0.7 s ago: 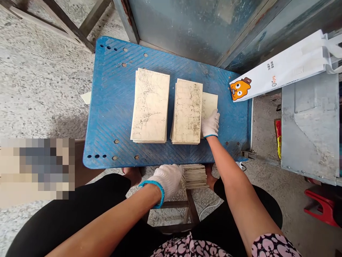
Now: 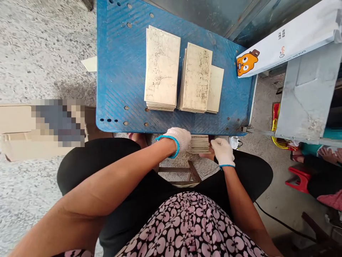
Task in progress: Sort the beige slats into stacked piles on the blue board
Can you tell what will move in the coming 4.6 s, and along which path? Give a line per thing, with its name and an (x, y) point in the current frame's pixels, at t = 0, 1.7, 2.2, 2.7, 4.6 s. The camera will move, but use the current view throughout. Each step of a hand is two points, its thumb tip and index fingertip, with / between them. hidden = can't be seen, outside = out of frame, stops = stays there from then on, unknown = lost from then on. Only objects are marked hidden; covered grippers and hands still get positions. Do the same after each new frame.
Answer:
thin bundle of beige slats: hidden (202, 153) (209, 127) (218, 123) (215, 90)
left hand: (185, 144)/(185, 140) (205, 152)/(201, 154) (209, 116)/(202, 124) (214, 121)/(209, 128) (191, 144)/(186, 140)
right hand: (213, 141)/(212, 144) (219, 156)/(227, 160) (198, 143)/(222, 126) (204, 132)/(228, 120) (217, 132)/(216, 134)

